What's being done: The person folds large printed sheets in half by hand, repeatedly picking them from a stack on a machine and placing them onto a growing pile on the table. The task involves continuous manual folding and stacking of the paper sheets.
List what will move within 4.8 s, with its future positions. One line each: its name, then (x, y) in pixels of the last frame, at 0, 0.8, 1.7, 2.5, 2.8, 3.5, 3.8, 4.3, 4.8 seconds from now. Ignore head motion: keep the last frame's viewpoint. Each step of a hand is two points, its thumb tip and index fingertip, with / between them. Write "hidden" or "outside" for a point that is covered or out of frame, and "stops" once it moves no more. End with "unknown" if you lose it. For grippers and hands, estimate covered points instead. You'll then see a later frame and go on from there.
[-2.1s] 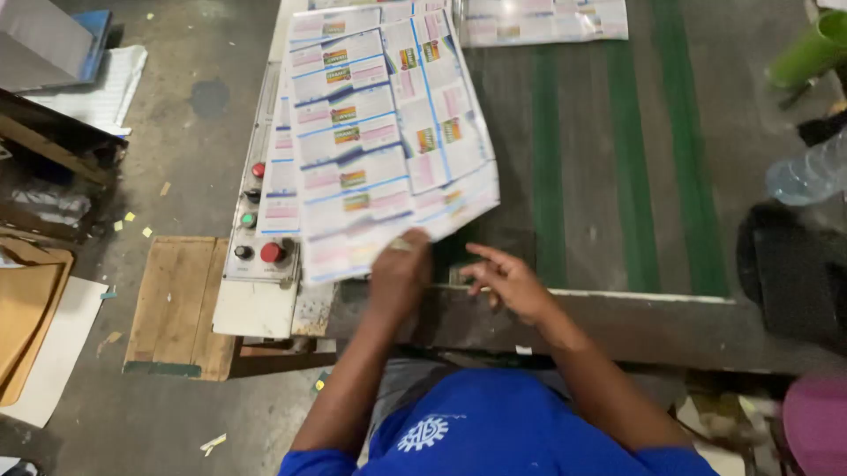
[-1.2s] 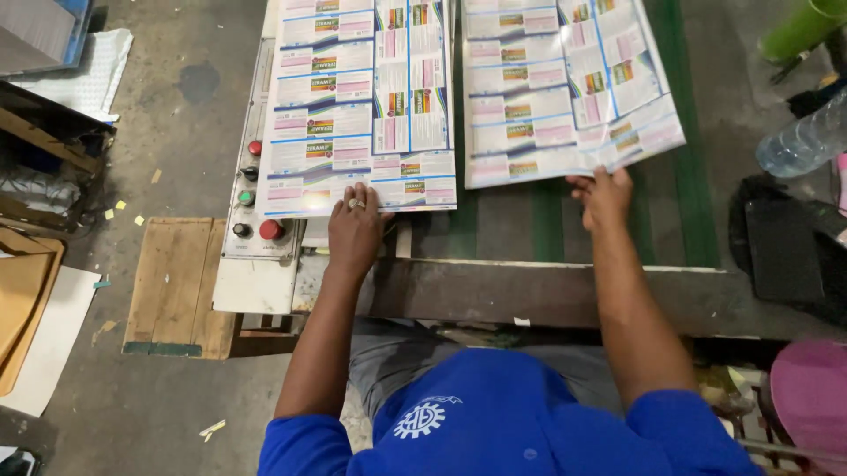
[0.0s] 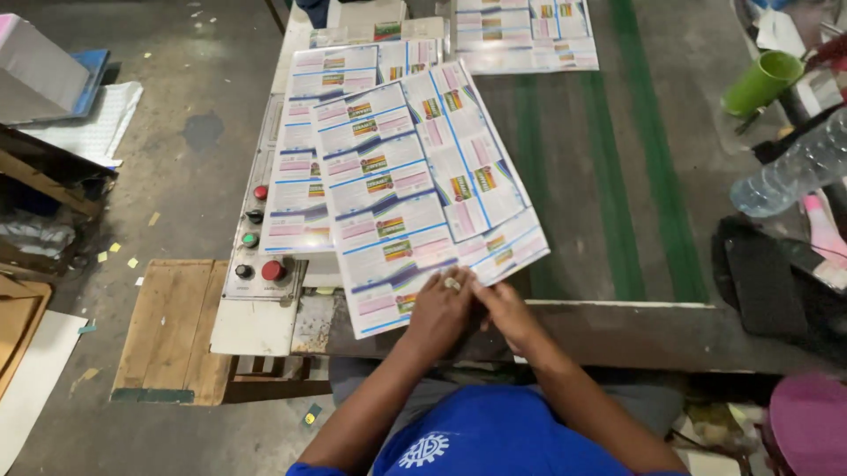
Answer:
printed label sheet: (421, 189) (560, 130) (535, 49) hidden hidden hidden hidden hidden hidden
printed label sheet: (302, 139) (302, 139) (389, 137) (497, 144) (571, 123) (527, 39) (533, 36) hidden hidden
printed label sheet: hidden hidden hidden (370, 187) (397, 165) (364, 158) (373, 153) (430, 129) (548, 133)
left hand: (474, 305)/(471, 275) (393, 248)/(372, 220) (409, 243)/(417, 227) (491, 282)/(479, 246) (371, 274)/(380, 247) (356, 277)/(340, 242) (338, 265)/(347, 247) (384, 234)/(394, 201) (419, 269)/(391, 220)
right hand: (478, 286)/(468, 284) (599, 217)/(596, 208) (484, 254)/(479, 237) (561, 242)/(564, 233) (625, 211)/(628, 203) (564, 87)/(561, 89) (543, 158)/(557, 149) (510, 236)/(504, 216) (593, 204)/(598, 193)

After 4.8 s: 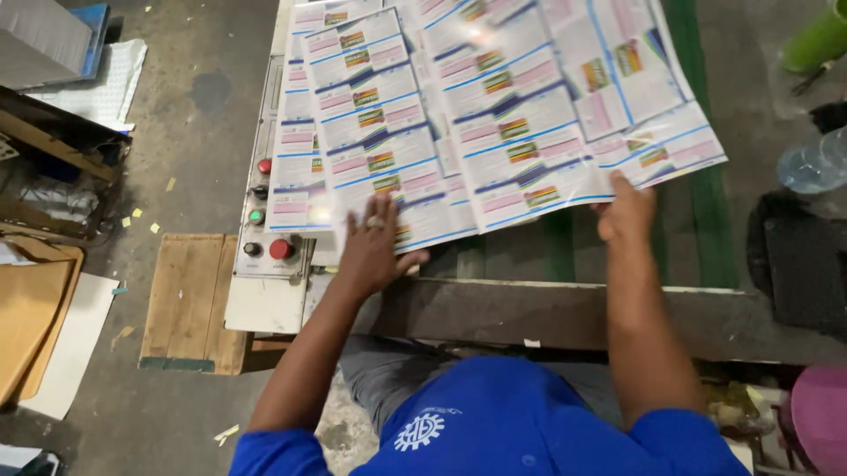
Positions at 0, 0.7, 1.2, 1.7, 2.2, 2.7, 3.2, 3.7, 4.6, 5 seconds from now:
printed label sheet: (566, 90) outside outside hidden hidden hidden hidden hidden hidden hidden
printed label sheet: (390, 132) (378, 114) (386, 113) (421, 64) (555, 96) (554, 37) outside outside outside outside
black control knob: (251, 249) (251, 249) (251, 249) (251, 249) (251, 249) (251, 249) (252, 249) (265, 243) (257, 268) (258, 254)
left hand: (420, 247)/(391, 195) (367, 251)/(340, 211) (369, 251)/(349, 217) (419, 223)/(428, 194) (318, 169)/(307, 152) (247, 256)/(222, 262) (251, 250)/(229, 251) (270, 245)/(246, 247) (262, 277)/(242, 282) (259, 262)/(236, 263)
right hand: (614, 172)/(620, 158) (611, 71)/(617, 57) outside (559, 173)/(586, 150) (647, 193)/(653, 180) (619, 123)/(621, 119) (604, 45)/(603, 42) outside outside (549, 4)/outside

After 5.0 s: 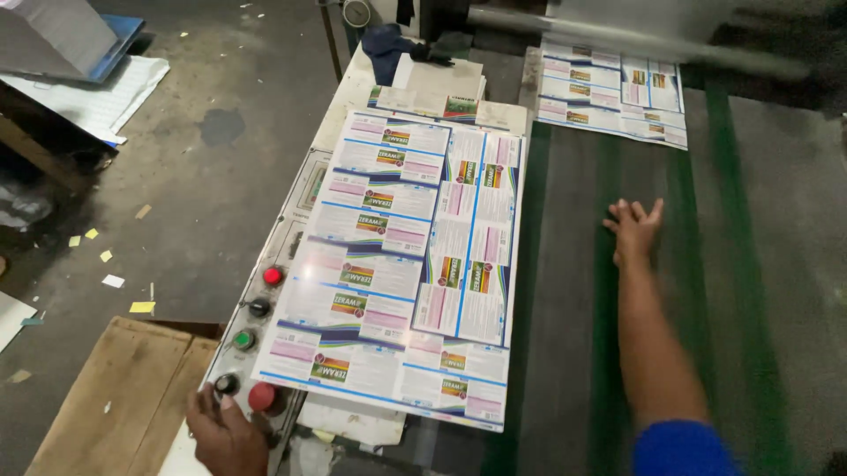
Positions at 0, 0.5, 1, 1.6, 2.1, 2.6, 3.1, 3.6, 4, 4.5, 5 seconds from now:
printed label sheet: (404, 254) (404, 254) (404, 254) (410, 283) (484, 439) (681, 307) (668, 189) (748, 314) stops
printed label sheet: hidden hidden hidden hidden (417, 248) (417, 248) (417, 248) (417, 248) (419, 265) (436, 379) (589, 424)
left hand: (224, 401)/(194, 391) (200, 385)/(179, 370) (367, 428)/(363, 383) (368, 400)/(363, 383) outside (390, 414)/(383, 355) (386, 425)/(379, 366) (391, 405)/(384, 354) (384, 395)/(365, 387) outside (416, 469)/(418, 428)
right hand: (623, 203)/(663, 199) (506, 418)/(508, 394) outside outside outside/(488, 454) (652, 376)/(656, 360) (639, 234)/(637, 228) (611, 310)/(619, 295) outside outside outside

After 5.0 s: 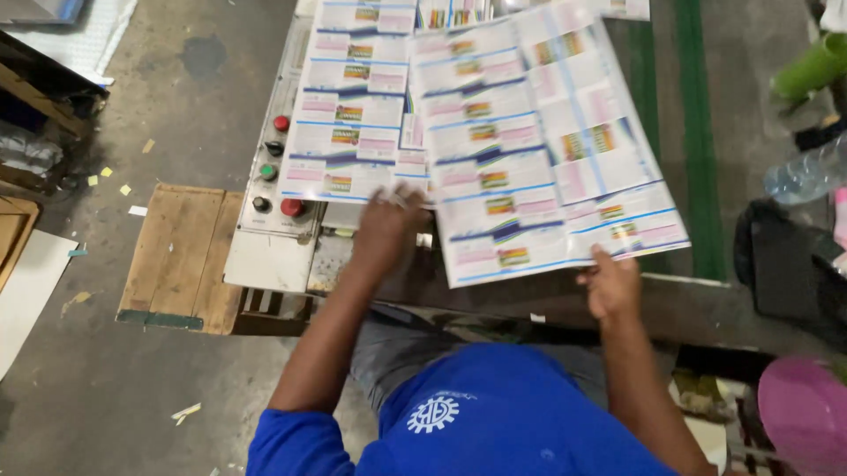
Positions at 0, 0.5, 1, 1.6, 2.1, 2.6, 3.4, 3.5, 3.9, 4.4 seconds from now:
printed label sheet: (536, 143) (596, 115) (593, 90) (593, 90) (593, 90) (593, 90) (593, 90) (593, 90) hidden hidden
printed label sheet: (360, 90) (360, 90) (442, 74) (447, 156) (483, 160) (530, 173) (588, 199) (595, 199) (597, 200) (584, 171)
left hand: (425, 221)/(421, 197) (399, 207)/(398, 192) (390, 190)/(394, 184) (373, 225)/(366, 216) (273, 198)/(244, 199) (263, 209)/(252, 209) (261, 211)/(241, 211) stops
right hand: (594, 247)/(601, 234) (620, 208)/(620, 202) (603, 202)/(598, 200) (561, 264)/(551, 250) (566, 245)/(565, 234) (610, 301)/(608, 293) (647, 340)/(647, 330) (652, 344)/(650, 335) (648, 339)/(641, 332) (616, 310)/(612, 302)

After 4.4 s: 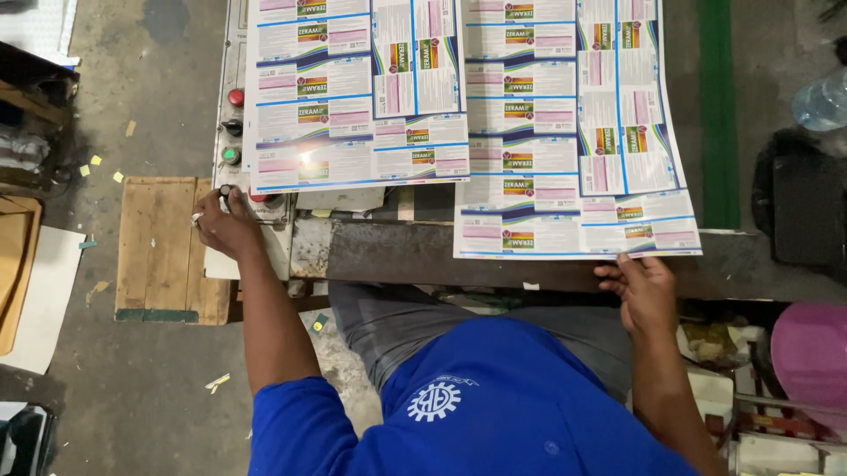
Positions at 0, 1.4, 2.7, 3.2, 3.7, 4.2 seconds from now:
printed label sheet: (573, 112) outside hidden hidden hidden hidden
printed label sheet: (357, 66) (358, 49) (590, 103) (609, 35) stops
printed label sheet: hidden hidden (357, 51) (351, 47) (451, 100) (578, 137)
left hand: (232, 192)/(221, 194) (358, 174)/(359, 166) (362, 157)/(366, 148) (345, 158)/(351, 151) (489, 242)/(489, 218) (232, 175)/(221, 171)
right hand: (622, 256)/(618, 248) (555, 209)/(548, 193) (638, 241)/(634, 236) (617, 189)/(616, 176) (533, 212)/(527, 200) (654, 269)/(658, 258)

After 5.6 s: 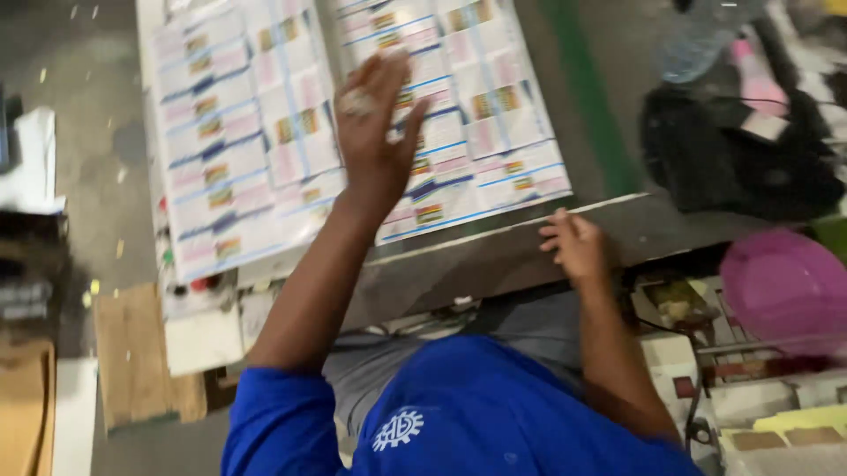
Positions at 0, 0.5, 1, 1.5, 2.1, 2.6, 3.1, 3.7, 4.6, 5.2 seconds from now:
printed label sheet: (245, 132) (245, 132) (245, 132) (245, 132) (268, 184) (368, 153) (456, 85) (412, 27) hidden hidden
printed label sheet: hidden hidden hidden hidden hidden (205, 169) (242, 141) (208, 144) (485, 147) (439, 110)
right hand: (561, 213)/(549, 221) (557, 214)/(557, 208) (623, 197)/(617, 179) (538, 236)/(508, 195) (441, 259)/(455, 216) (488, 212)/(487, 199) (550, 152)/(550, 144) (465, 159)/(467, 148) (596, 244)/(594, 237) (534, 186)/(531, 183)

